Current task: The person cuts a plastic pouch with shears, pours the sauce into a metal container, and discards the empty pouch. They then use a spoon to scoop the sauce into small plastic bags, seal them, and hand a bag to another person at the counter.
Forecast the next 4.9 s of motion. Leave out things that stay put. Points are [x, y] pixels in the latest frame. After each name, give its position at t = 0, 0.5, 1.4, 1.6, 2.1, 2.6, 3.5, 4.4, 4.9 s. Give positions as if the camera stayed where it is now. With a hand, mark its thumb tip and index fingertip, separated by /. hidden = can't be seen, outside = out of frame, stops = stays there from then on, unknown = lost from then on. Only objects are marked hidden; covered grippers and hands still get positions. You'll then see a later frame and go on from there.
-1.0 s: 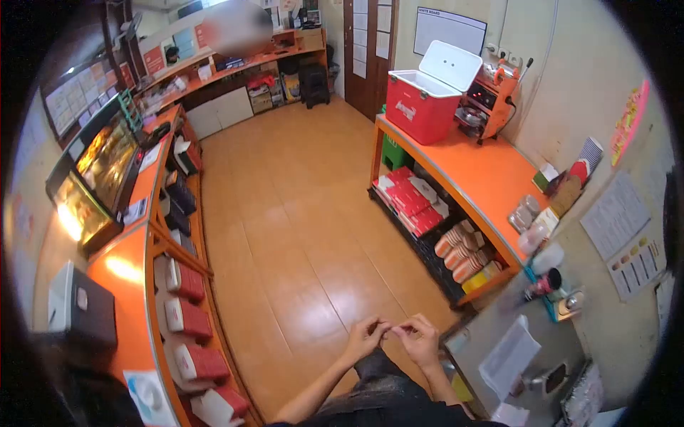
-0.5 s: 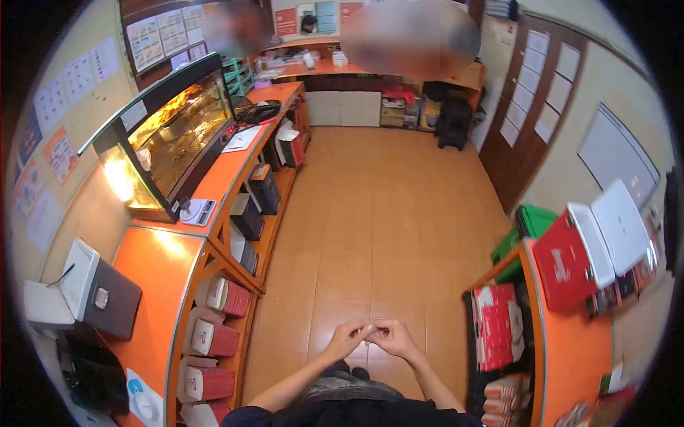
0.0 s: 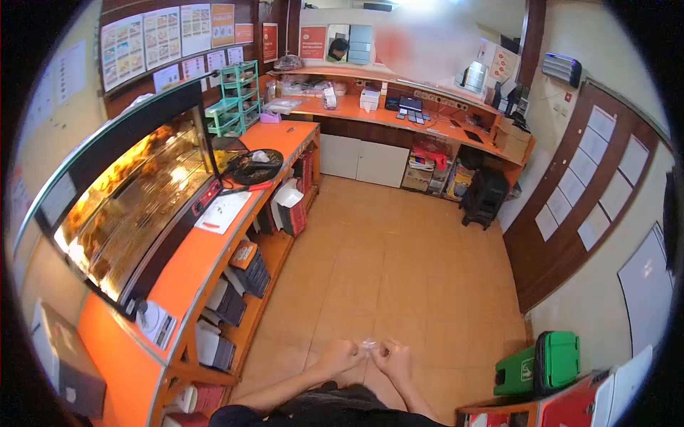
small clear plastic sauce bag: [368, 346] [370, 186] [344, 113] [336, 107] [329, 109] stops
clear takeaway bag with bowls and receipt: [329, 99] [329, 99] [329, 99] [329, 99] [329, 99] [330, 98] [330, 97] [347, 61] [352, 64]
left hand: [364, 353]/[350, 353] [375, 191]/[369, 181] [348, 113]/[344, 109] [339, 108]/[334, 104] [331, 109]/[327, 108] stops
right hand: [375, 349]/[384, 348] [382, 185]/[382, 184] [352, 108]/[353, 111] [352, 106]/[354, 108] [337, 94]/[336, 95] [333, 96]/[329, 95] [332, 95]/[327, 95] [349, 49]/[350, 50] [356, 53]/[354, 54]

